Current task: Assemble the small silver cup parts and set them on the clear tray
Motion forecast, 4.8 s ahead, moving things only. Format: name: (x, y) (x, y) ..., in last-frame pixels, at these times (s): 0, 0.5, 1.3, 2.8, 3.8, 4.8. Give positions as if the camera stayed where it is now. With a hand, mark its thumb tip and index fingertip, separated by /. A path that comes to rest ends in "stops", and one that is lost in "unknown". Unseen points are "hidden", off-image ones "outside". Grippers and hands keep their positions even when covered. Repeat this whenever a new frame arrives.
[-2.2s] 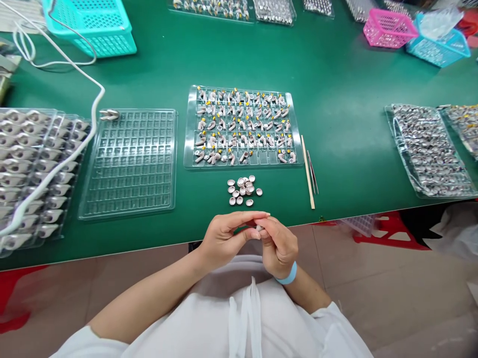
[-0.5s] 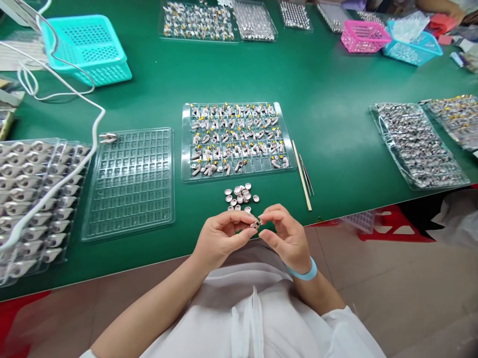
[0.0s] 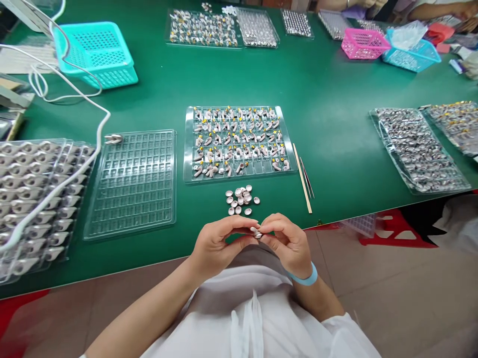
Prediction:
small silver cup assembly: (256, 233) (254, 237) (251, 231) (261, 224) (261, 230) (258, 234)
left hand: (253, 239)/(257, 227) (257, 243)/(257, 235) (256, 235)/(254, 228) (262, 225)/(257, 225) (257, 234)/(262, 233) (249, 236)/(260, 238)

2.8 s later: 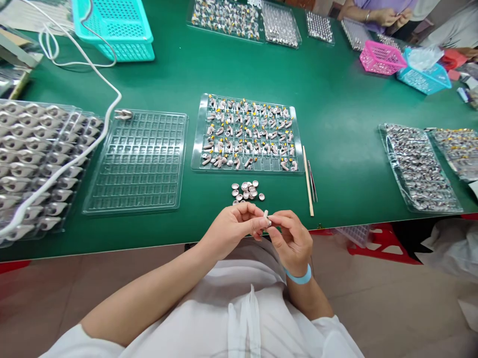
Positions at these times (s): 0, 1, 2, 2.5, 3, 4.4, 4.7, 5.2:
small silver cup assembly: (267, 220) (267, 226) (264, 229) (264, 229) (262, 230) (260, 230) (261, 226) (260, 222)
left hand: (270, 221)/(263, 220) (264, 229)/(269, 228) (255, 230)/(267, 233) (254, 231)/(268, 234) (252, 231)/(265, 234) (254, 230)/(260, 231) (254, 227)/(264, 224) (253, 225)/(265, 219)
right hand: (271, 229)/(269, 220) (272, 229)/(267, 222) (270, 233)/(266, 225) (270, 233)/(264, 225) (267, 235)/(263, 226) (267, 235)/(260, 224) (267, 235)/(260, 223) (262, 232)/(259, 215)

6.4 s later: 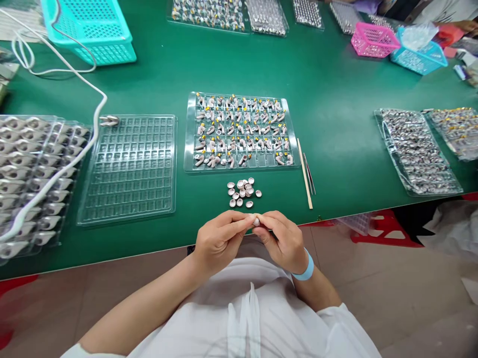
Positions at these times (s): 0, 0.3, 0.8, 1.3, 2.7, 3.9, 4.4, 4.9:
small silver cup assembly: (257, 222) (259, 220) (261, 223) (262, 228) (259, 239) (257, 242) stops
left hand: (247, 226)/(260, 221) (247, 227)/(263, 221) (248, 229)/(265, 226) (248, 236)/(268, 231) (258, 249)/(268, 225) (260, 251)/(263, 230) (257, 245)/(260, 224) (255, 251)/(259, 216)
right hand: (259, 232)/(253, 219) (260, 229)/(255, 218) (264, 230)/(259, 218) (263, 236)/(259, 224) (263, 244)/(255, 237) (264, 247)/(254, 239) (260, 243)/(252, 236) (260, 249)/(249, 237)

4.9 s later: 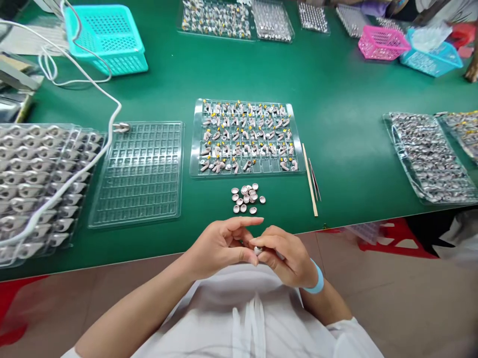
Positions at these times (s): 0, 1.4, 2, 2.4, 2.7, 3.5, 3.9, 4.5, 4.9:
small silver cup assembly: (258, 251) (262, 242) (261, 241) (261, 242) (261, 243) stops
left hand: (258, 261)/(263, 224) (264, 249)/(262, 243) (263, 247)/(261, 241) (262, 251)/(259, 243) (261, 250)/(258, 241) (265, 254)/(267, 231) (263, 253)/(269, 233) (263, 254)/(268, 231) (265, 260)/(271, 232)
right hand: (263, 259)/(252, 246) (269, 249)/(262, 230) (268, 248)/(261, 231) (266, 250)/(260, 228) (266, 252)/(259, 233) (268, 250)/(258, 239) stops

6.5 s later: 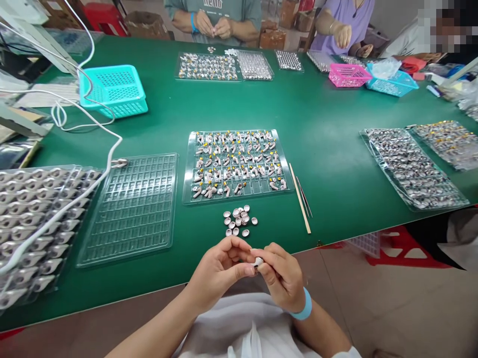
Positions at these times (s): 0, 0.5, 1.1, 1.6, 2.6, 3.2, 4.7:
small silver cup assembly: (258, 263) (258, 269) (257, 271) (256, 269) (250, 262) (262, 250) (259, 247)
left hand: (258, 267)/(248, 255) (258, 274)/(248, 256) (257, 281)/(252, 259) (260, 283)/(265, 251) (254, 269)/(259, 246) (263, 260)/(266, 254) (260, 246)/(259, 254)
right hand: (265, 268)/(251, 254) (260, 281)/(248, 262) (258, 279)/(248, 268) (260, 276)/(250, 266) (254, 265)/(245, 255) (268, 258)/(263, 244) (266, 255)/(259, 243)

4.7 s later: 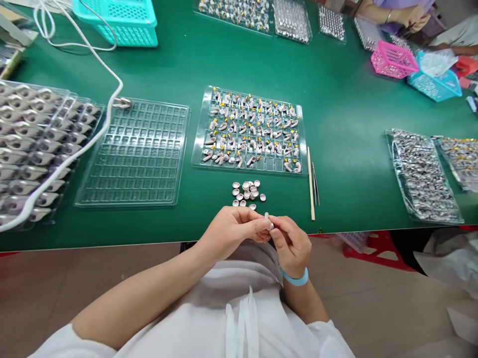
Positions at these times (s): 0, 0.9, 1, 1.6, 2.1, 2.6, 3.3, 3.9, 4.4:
small silver cup assembly: (269, 223) (272, 225) (272, 226) (271, 229) (270, 231) (265, 233) (266, 236) stops
left hand: (274, 222)/(268, 230) (273, 227)/(270, 217) (268, 229)/(272, 214) (260, 230)/(274, 230) (257, 233)/(274, 233) (262, 236)/(262, 232) (269, 238)/(266, 236) (267, 239)/(265, 238) (268, 240)/(264, 242)
right hand: (274, 232)/(269, 220) (278, 231)/(271, 220) (278, 231)/(270, 221) (273, 236)/(269, 220) (272, 236)/(269, 221) (269, 242)/(268, 223) (267, 247)/(268, 224) (268, 245)/(265, 224) (267, 248)/(265, 229)

